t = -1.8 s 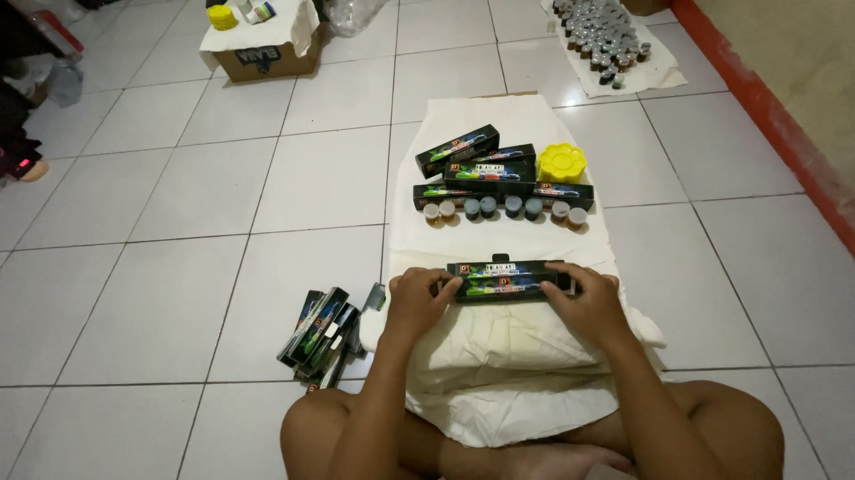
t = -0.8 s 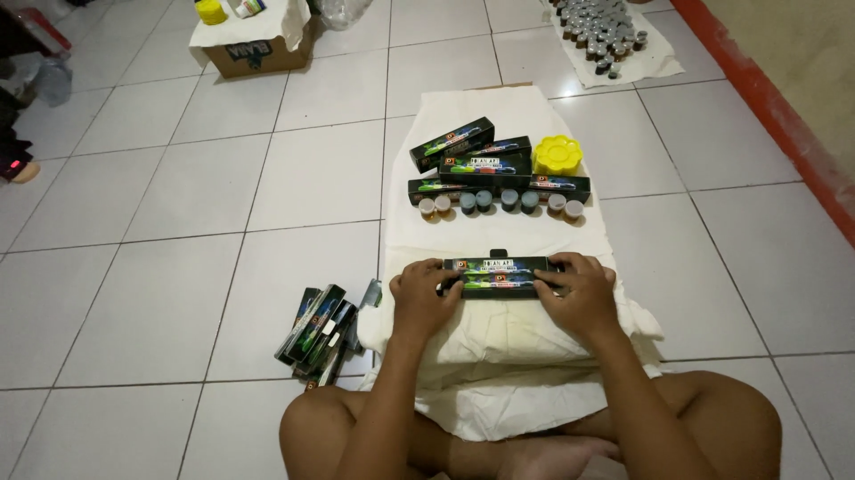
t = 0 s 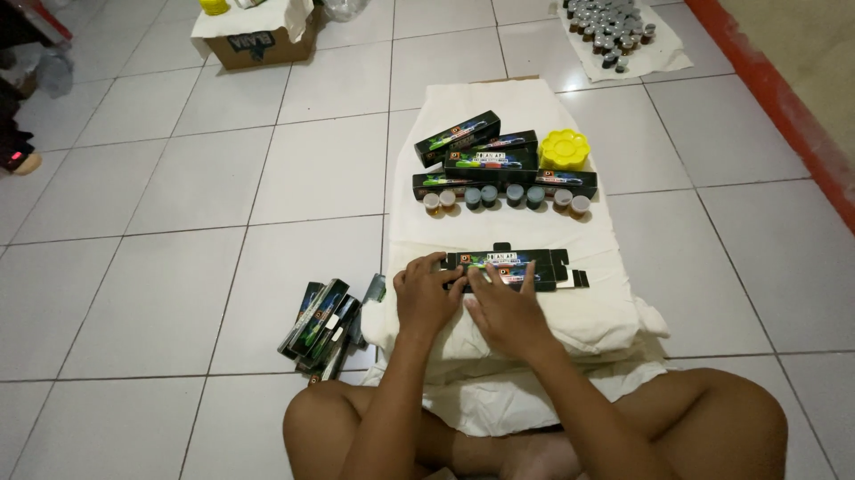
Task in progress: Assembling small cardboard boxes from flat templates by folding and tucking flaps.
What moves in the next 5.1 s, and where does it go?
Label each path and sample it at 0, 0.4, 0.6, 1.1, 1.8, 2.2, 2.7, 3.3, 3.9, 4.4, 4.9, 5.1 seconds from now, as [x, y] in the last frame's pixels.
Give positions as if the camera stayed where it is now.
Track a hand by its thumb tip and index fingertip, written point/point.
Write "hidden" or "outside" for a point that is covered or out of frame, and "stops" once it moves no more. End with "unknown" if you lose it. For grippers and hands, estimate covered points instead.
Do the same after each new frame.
left hand: [463, 281]/[461, 275] [463, 279]/[458, 273] [464, 279]/[458, 275] [483, 289]/[460, 271] [478, 281]/[473, 281] [469, 279]/[460, 277] [468, 282]/[459, 280] [468, 279]/[459, 277] [462, 268]/[456, 266] [449, 268]/[459, 262] stops
right hand: [470, 300]/[472, 275] [542, 289]/[536, 271] [540, 290]/[532, 271] [523, 293]/[525, 277] [525, 278]/[525, 278] [533, 284]/[522, 286] [471, 305]/[470, 279] [548, 292]/[542, 278] [536, 265]/[537, 259] [539, 258]/[543, 251] [470, 277]/[466, 265] [468, 273]/[463, 261]

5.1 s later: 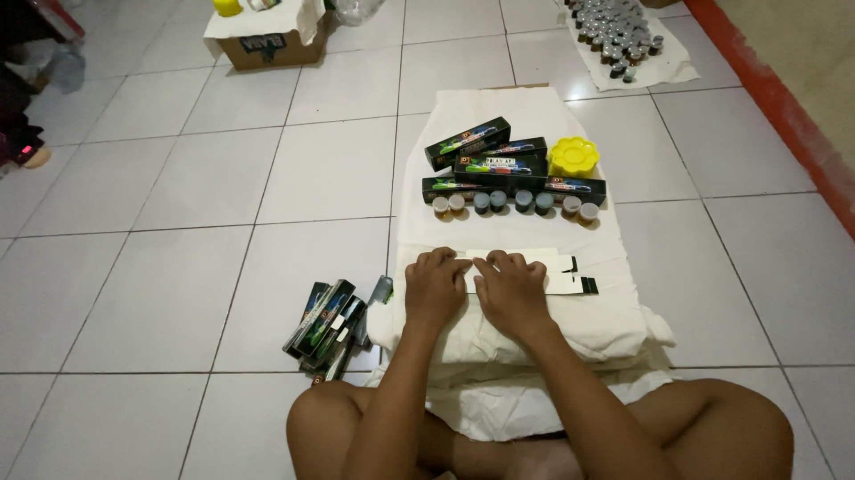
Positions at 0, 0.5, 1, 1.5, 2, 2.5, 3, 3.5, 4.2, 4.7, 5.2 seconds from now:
left hand: [458, 274]/[470, 268] [459, 273]/[470, 267] [459, 273]/[470, 267] [478, 290]/[473, 264] [479, 298]/[470, 258] [478, 282]/[454, 244] [476, 281]/[469, 281] [477, 267]/[466, 283] [486, 272]/[467, 282] [510, 275]/[471, 276] [475, 284]/[467, 280]
right hand: [480, 277]/[475, 265] [487, 272]/[488, 263] [554, 267]/[547, 262] [541, 279]/[571, 251] [560, 272]/[565, 276] [555, 278]/[574, 251] [553, 277]/[552, 278] [502, 296]/[493, 288] [553, 290]/[541, 288] [555, 290]/[540, 288] [545, 296]/[538, 288]

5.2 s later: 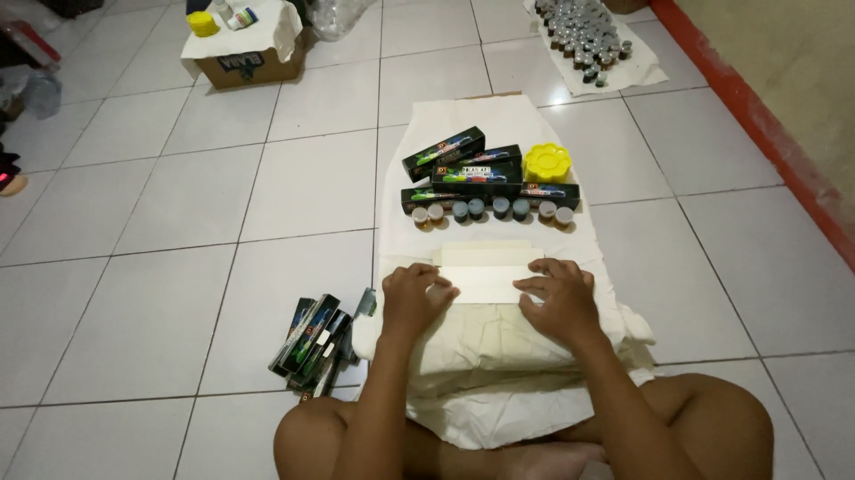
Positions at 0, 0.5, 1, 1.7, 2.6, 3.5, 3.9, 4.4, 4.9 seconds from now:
left hand: [455, 292]/[448, 288] [463, 305]/[453, 289] [452, 290]/[440, 277] [457, 294]/[443, 293] [456, 295]/[454, 296] [466, 306]/[462, 297] stops
right hand: [523, 300]/[517, 292] [516, 297]/[516, 286] [525, 294]/[535, 280] [492, 297]/[490, 288] [522, 305]/[515, 291] [516, 308]/[517, 301] [504, 311]/[512, 300] [495, 315]/[514, 299] [493, 316]/[514, 299]

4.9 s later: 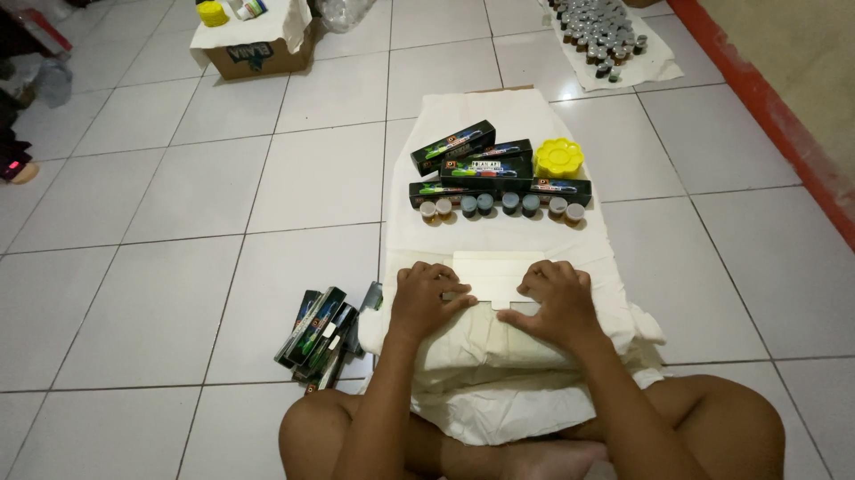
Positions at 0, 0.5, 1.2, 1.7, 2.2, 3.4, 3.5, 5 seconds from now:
left hand: [473, 298]/[469, 291] [472, 299]/[469, 290] [474, 301]/[470, 291] [472, 301]/[469, 293] [473, 300]/[470, 293] [465, 290]/[461, 281] [465, 289]/[460, 277] [462, 286]/[459, 270]
right hand: [500, 311]/[521, 294] [498, 314]/[516, 290] [503, 296]/[508, 290] [504, 296]/[510, 290] [513, 297]/[515, 290] [505, 298]/[497, 293] [495, 300]/[489, 295] [516, 296]/[522, 270]

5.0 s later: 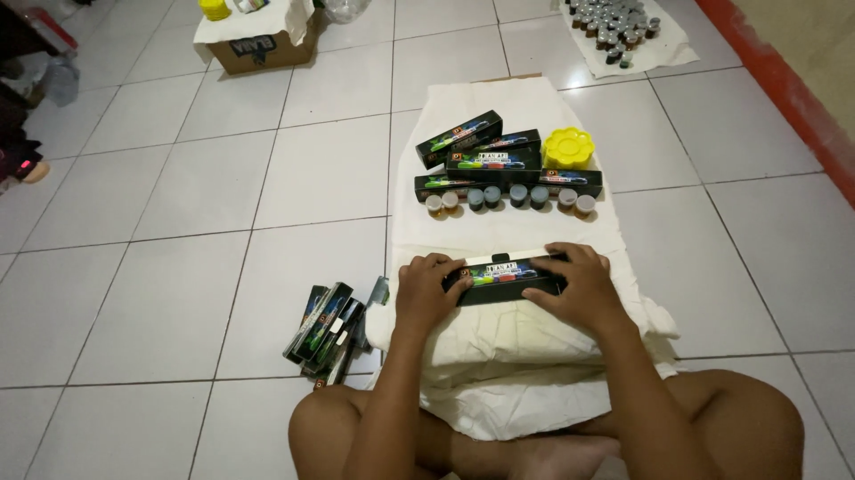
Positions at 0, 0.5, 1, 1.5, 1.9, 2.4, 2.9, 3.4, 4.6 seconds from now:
left hand: [469, 282]/[466, 266] [478, 313]/[464, 279] [473, 303]/[456, 264] [472, 293]/[445, 251] [469, 278]/[439, 247] [474, 286]/[470, 280] [473, 286]/[465, 291] [469, 286]/[459, 292] [470, 292]/[454, 258]
right hand: [525, 292]/[530, 265] [542, 284]/[560, 256] [552, 288]/[571, 242] [544, 296]/[560, 243] [544, 269]/[555, 255] [544, 286]/[530, 280] [483, 282]/[484, 282] [530, 276]/[533, 279] [543, 281]/[537, 267]

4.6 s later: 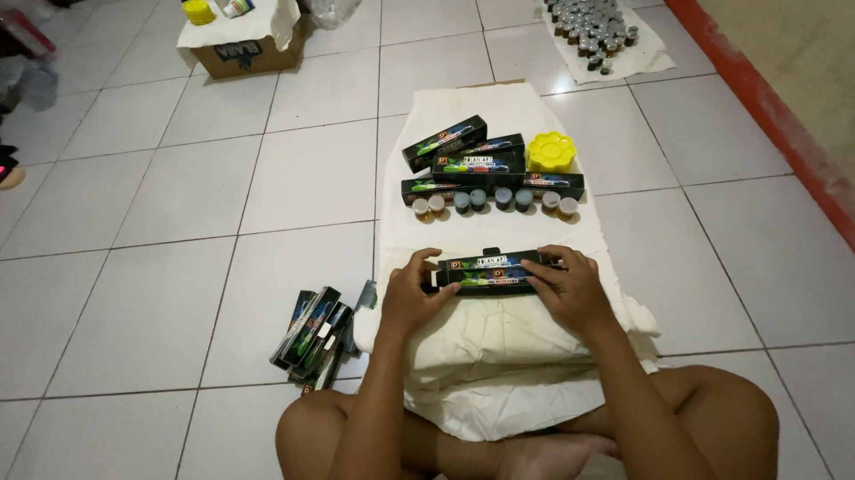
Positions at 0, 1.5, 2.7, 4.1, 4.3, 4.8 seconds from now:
left hand: [457, 291]/[441, 258] [458, 287]/[457, 280] [455, 283]/[452, 277] [453, 283]/[452, 282] [453, 282]/[451, 281] [462, 294]/[450, 302]

